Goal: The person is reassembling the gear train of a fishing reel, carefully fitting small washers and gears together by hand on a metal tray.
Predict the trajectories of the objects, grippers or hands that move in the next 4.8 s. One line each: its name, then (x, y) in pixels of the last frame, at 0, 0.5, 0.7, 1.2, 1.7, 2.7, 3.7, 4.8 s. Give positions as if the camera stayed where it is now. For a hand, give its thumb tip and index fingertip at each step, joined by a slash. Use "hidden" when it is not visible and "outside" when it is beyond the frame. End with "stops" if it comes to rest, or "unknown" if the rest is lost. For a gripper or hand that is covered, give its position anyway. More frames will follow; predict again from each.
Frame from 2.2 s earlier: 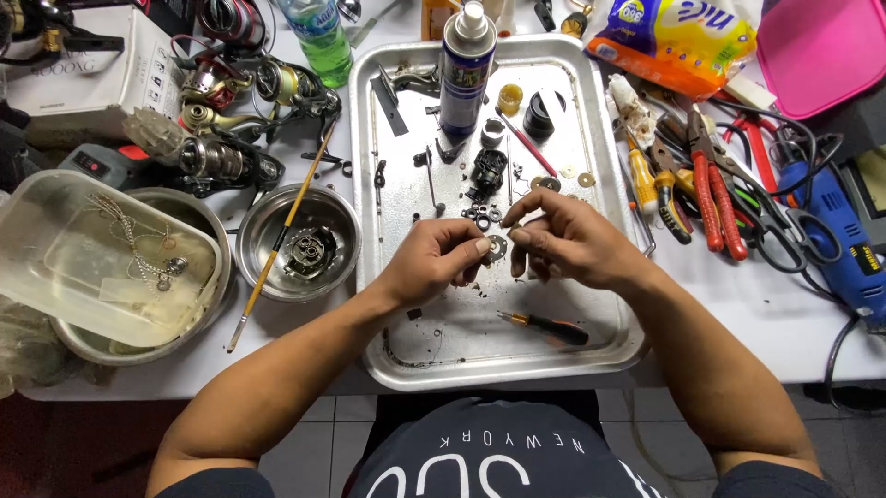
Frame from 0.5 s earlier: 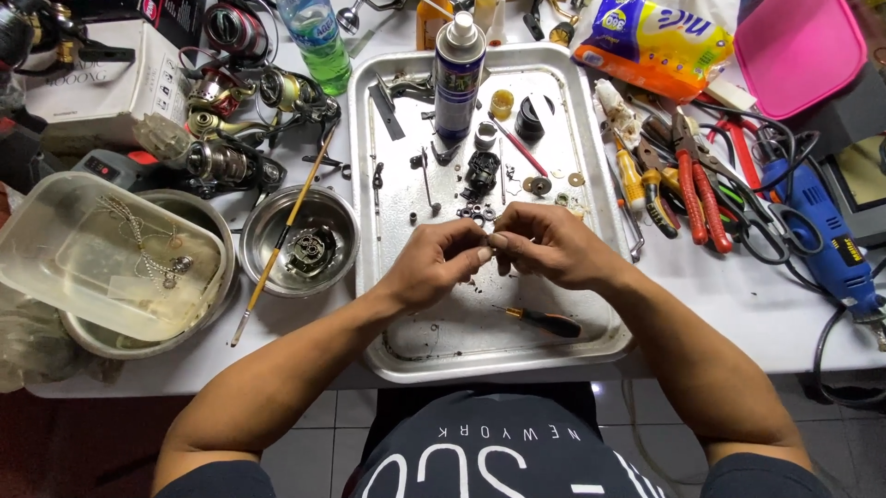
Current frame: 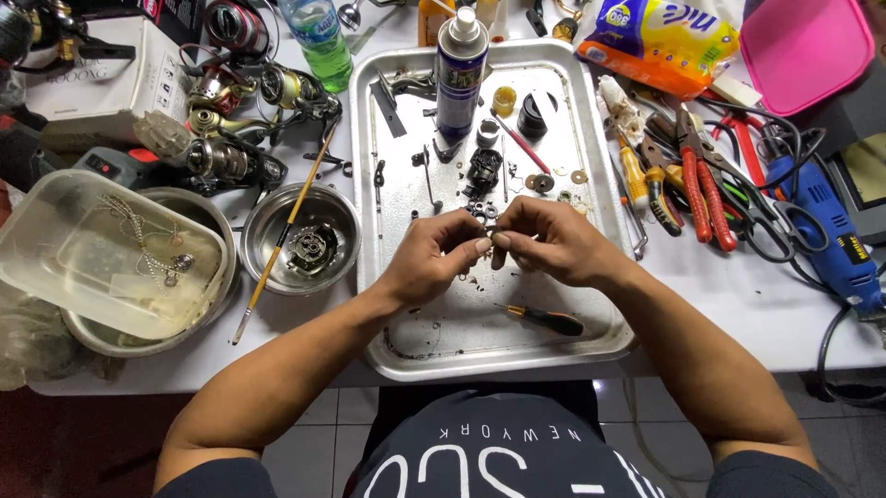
small toothed silver washer: (490, 238) (491, 238) (492, 239) (491, 237) (491, 235) (480, 223) (488, 242) (494, 243)
small piece of brown sandpaper: (497, 238) (493, 239) (499, 237) (497, 236) (499, 232) (522, 206) (497, 242) (510, 228)
left hand: (488, 245)/(491, 244) (490, 254)/(497, 256) (492, 246)/(495, 248) (493, 253)/(499, 253) (494, 240)/(496, 242) (478, 226)/(475, 237) (485, 237)/(490, 252) (488, 242)/(491, 254)
right hand: (492, 239)/(495, 244) (493, 239)/(502, 252) (494, 237)/(498, 246) (491, 238)/(502, 252) (495, 229)/(496, 238) (522, 204)/(512, 211) (495, 244)/(494, 246) (508, 234)/(520, 235)

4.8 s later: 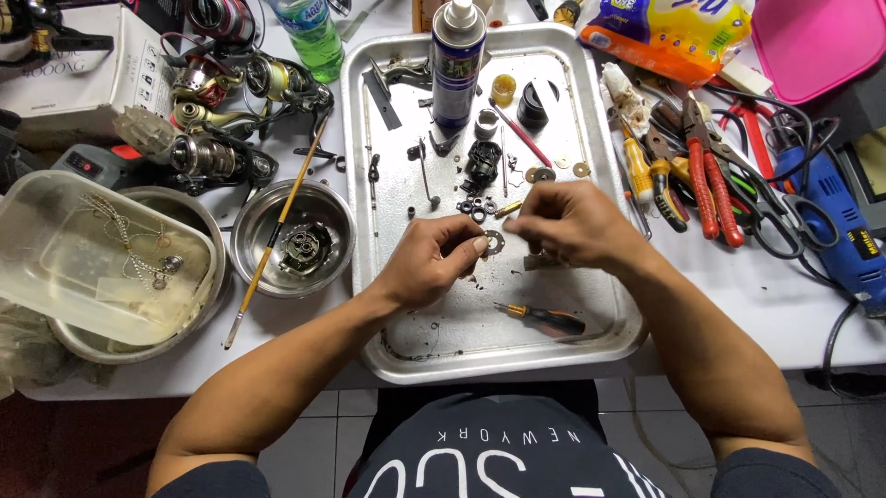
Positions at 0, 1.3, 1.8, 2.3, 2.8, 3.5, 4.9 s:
small piece of brown sandpaper: (509, 225) (495, 236) (501, 238) (501, 238) (495, 235) (507, 226) (497, 241)
left hand: (487, 241)/(490, 253) (493, 247)/(498, 259) (495, 243)/(498, 258) (493, 241)/(493, 257) (508, 245)/(505, 260) (487, 239)/(489, 252) (491, 255)/(488, 270)
right hand: (508, 232)/(520, 233) (494, 237)/(503, 251) (500, 241)/(508, 256) (497, 238)/(503, 253) (492, 233)/(502, 255) (507, 222)/(513, 245) (497, 243)/(502, 258)

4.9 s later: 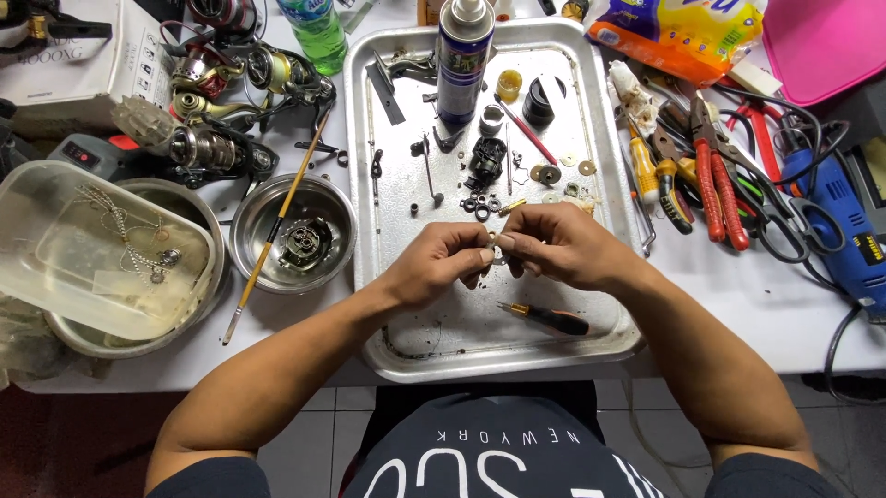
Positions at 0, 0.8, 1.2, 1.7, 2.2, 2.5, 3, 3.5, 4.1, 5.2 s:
small piece of brown sandpaper: (501, 241) (496, 239) (503, 222) (497, 238) (497, 241) (500, 230) (516, 226) (508, 234) (501, 236) (505, 243)
left hand: (495, 254)/(491, 269) (504, 258)/(509, 268) (498, 262)/(494, 274) (495, 256)/(491, 269) (503, 261)/(503, 269) (498, 261)/(495, 273) (494, 255)/(490, 267) (499, 251)/(494, 269) (499, 255)/(491, 276) (497, 251)/(481, 275)
right hand: (501, 242)/(506, 258) (494, 237)/(505, 255) (502, 221)/(513, 253) (496, 234)/(505, 253) (494, 238)/(510, 257) (494, 228)/(510, 254) (516, 226)/(503, 224) (505, 232)/(502, 237) (503, 234)/(504, 242) (505, 242)/(509, 250)

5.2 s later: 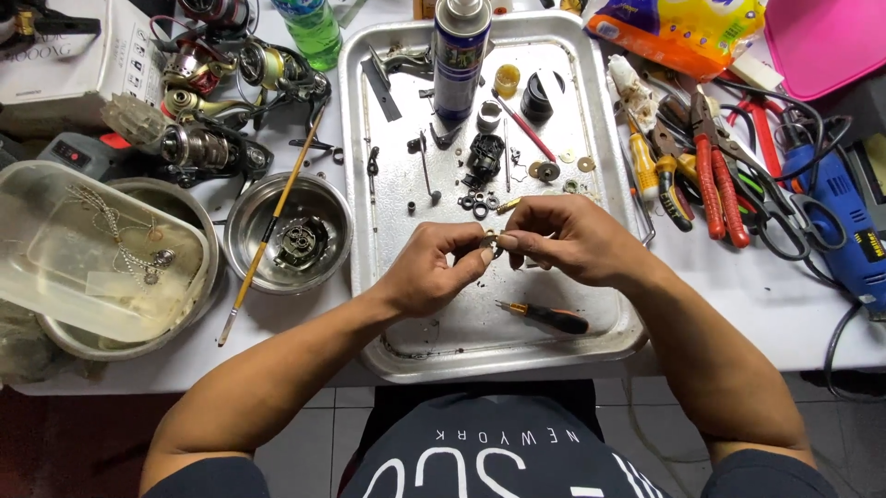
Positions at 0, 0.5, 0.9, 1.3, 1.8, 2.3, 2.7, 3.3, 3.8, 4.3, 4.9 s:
small piece of brown sandpaper: (503, 241) (498, 239) (500, 237) (497, 238) (499, 238) (502, 238) (498, 236) (504, 231) (492, 217) (496, 222) (496, 223)
left hand: (494, 250)/(478, 274) (500, 249)/(486, 272) (500, 247)/(487, 270) (504, 249)/(490, 273) (500, 247)/(489, 271) (497, 240)/(491, 264) (503, 246)/(496, 268) (487, 235)/(478, 260) (501, 245)/(491, 273) stops
right hand: (502, 240)/(506, 248) (497, 237)/(501, 245) (497, 236)/(501, 244) (493, 237)/(497, 245) (493, 236)/(495, 242) (497, 235)/(496, 244) (494, 234)/(495, 243) (501, 227)/(501, 225) (495, 228)/(501, 237) (495, 234)/(504, 245) (495, 234)/(505, 246)

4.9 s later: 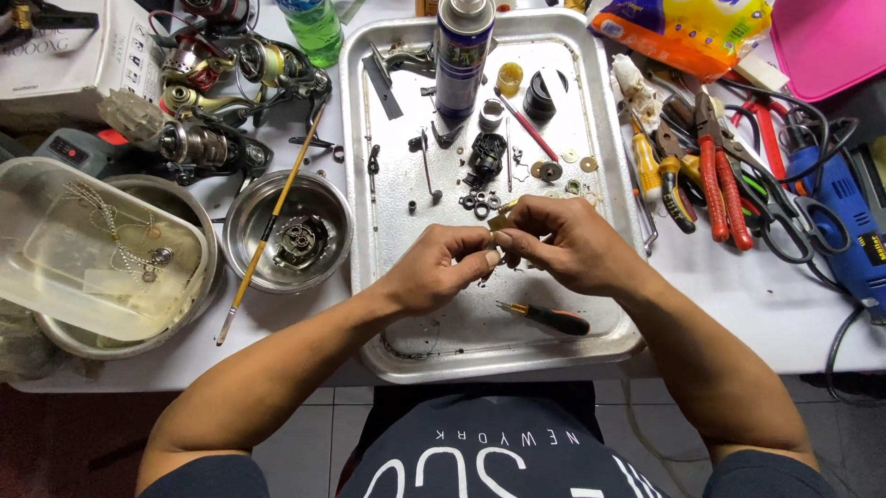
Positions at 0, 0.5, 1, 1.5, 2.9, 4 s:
small toothed silver washer: (498, 252) (495, 251) (492, 241) (489, 246) (490, 233) (494, 251)
small piece of brown sandpaper: (498, 224) (500, 226) (518, 212) (495, 228) (507, 224) (493, 229)
left hand: (506, 253)/(490, 279) (502, 253)/(485, 279) (490, 241)/(476, 267) (496, 245)/(481, 270) (489, 234)/(486, 263) (502, 248)/(492, 276)
right hand: (498, 235)/(507, 247) (501, 238)/(507, 246) (517, 215)/(520, 230) (498, 236)/(500, 247) (504, 232)/(508, 245) (494, 236)/(501, 251)

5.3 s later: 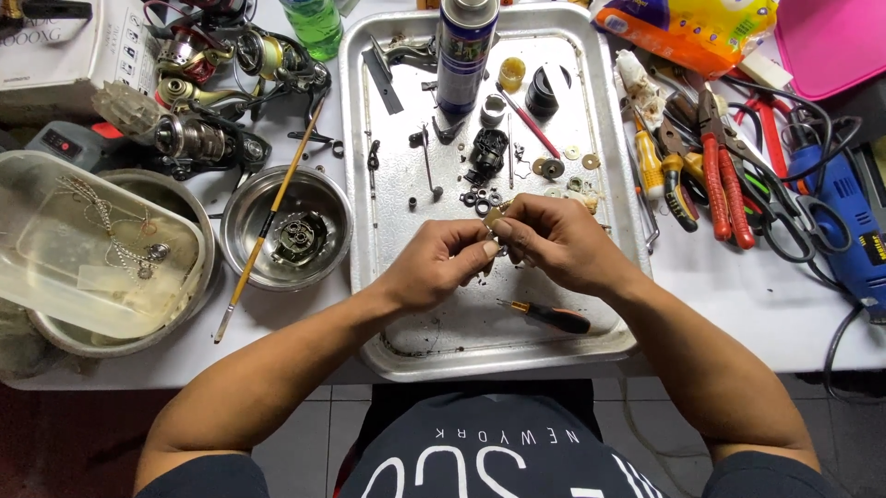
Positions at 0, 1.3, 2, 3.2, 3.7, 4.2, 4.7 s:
small piece of brown sandpaper: (494, 220) (526, 230) (506, 242) (505, 253) stops
right hand: (495, 223)/(500, 243) (528, 231)/(539, 253) (507, 246)/(521, 264) (507, 247)/(510, 268) (508, 247)/(506, 254) (509, 248)/(514, 257) (513, 249)/(519, 258)

